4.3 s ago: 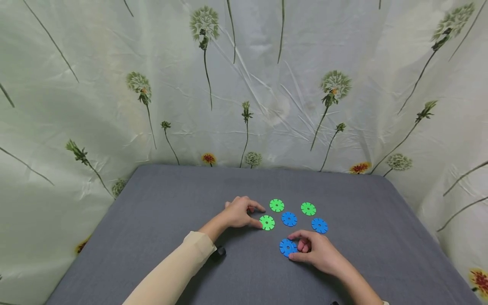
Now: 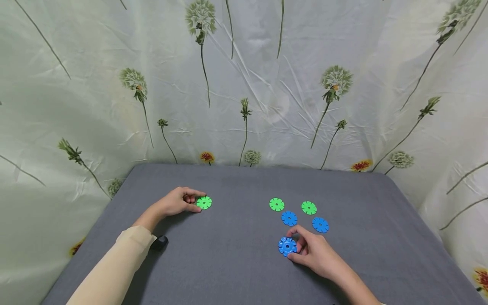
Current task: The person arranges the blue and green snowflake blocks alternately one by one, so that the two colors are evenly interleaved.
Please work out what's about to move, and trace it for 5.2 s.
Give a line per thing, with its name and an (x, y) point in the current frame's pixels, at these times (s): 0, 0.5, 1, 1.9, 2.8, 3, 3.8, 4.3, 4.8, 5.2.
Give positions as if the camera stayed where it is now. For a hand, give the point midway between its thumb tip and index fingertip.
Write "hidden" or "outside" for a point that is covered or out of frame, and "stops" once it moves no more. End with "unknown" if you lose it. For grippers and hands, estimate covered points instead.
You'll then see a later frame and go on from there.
blue snowflake block: (287, 247) (287, 248) (286, 248) (257, 222) (230, 203) (227, 202) stops
right hand: (285, 249) (285, 251) (284, 252) (255, 226) (227, 206) (223, 204) (221, 205) stops

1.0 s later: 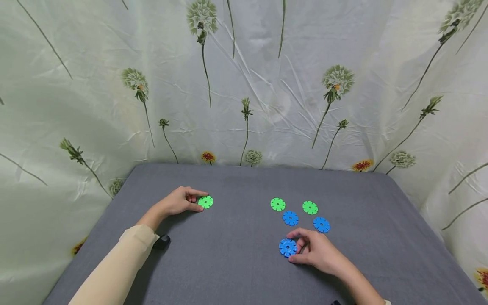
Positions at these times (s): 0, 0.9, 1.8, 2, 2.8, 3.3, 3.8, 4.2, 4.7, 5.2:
blue snowflake block: (287, 247) (258, 222) (231, 202) (228, 201) (225, 202) stops
right hand: (285, 252) (256, 226) (228, 205) (224, 203) (222, 204) (221, 205) (221, 205) (220, 205) (222, 204) (244, 197)

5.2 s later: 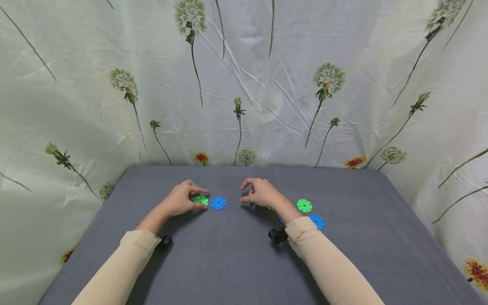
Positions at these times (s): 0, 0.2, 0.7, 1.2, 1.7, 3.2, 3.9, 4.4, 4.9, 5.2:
green snowflake block: (270, 207) (270, 207) (270, 207) (272, 203) (273, 203) (271, 202) (264, 201) (251, 199) (241, 203) (239, 203)
left hand: (204, 201) (211, 200) (218, 204) stops
right hand: (238, 197) (251, 196) (268, 201) (269, 203) (269, 205) (267, 205) (259, 204) (246, 203) (236, 206) (233, 206)

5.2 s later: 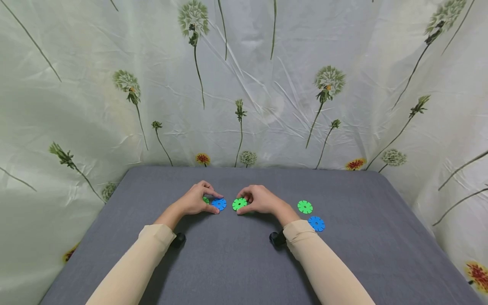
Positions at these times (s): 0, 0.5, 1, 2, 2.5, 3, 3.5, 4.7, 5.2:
left hand: (219, 205) (219, 205) (219, 205) (221, 204) (232, 204) stops
right hand: (234, 207) (232, 206) (231, 206) (242, 203) (263, 205) (275, 213) (279, 219) (281, 220) (283, 221)

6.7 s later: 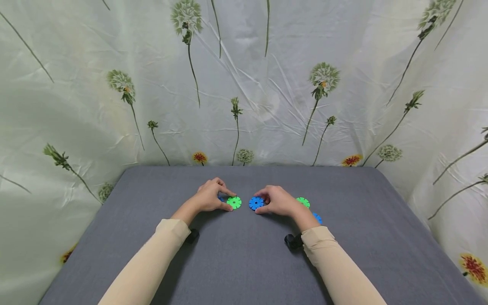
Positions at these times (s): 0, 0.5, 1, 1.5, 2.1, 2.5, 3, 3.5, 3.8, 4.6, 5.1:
left hand: (232, 203) (232, 204) (232, 204) (232, 204) (232, 204) (232, 204) (238, 203) (246, 202) (247, 203) stops
right hand: (252, 206) (249, 204) (248, 204) (248, 204) (254, 203) (262, 200) (272, 195) (286, 195) (291, 197) (297, 203) (298, 205)

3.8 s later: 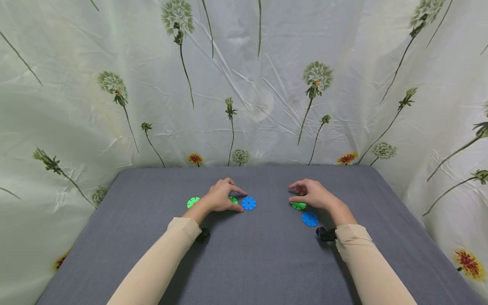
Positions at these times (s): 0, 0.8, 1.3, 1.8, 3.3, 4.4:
green snowflake block: (298, 204) (298, 203) (298, 203) (298, 202) (299, 202) (284, 201)
right hand: (288, 196) (293, 202) (294, 204) (296, 205) (295, 204) (279, 203)

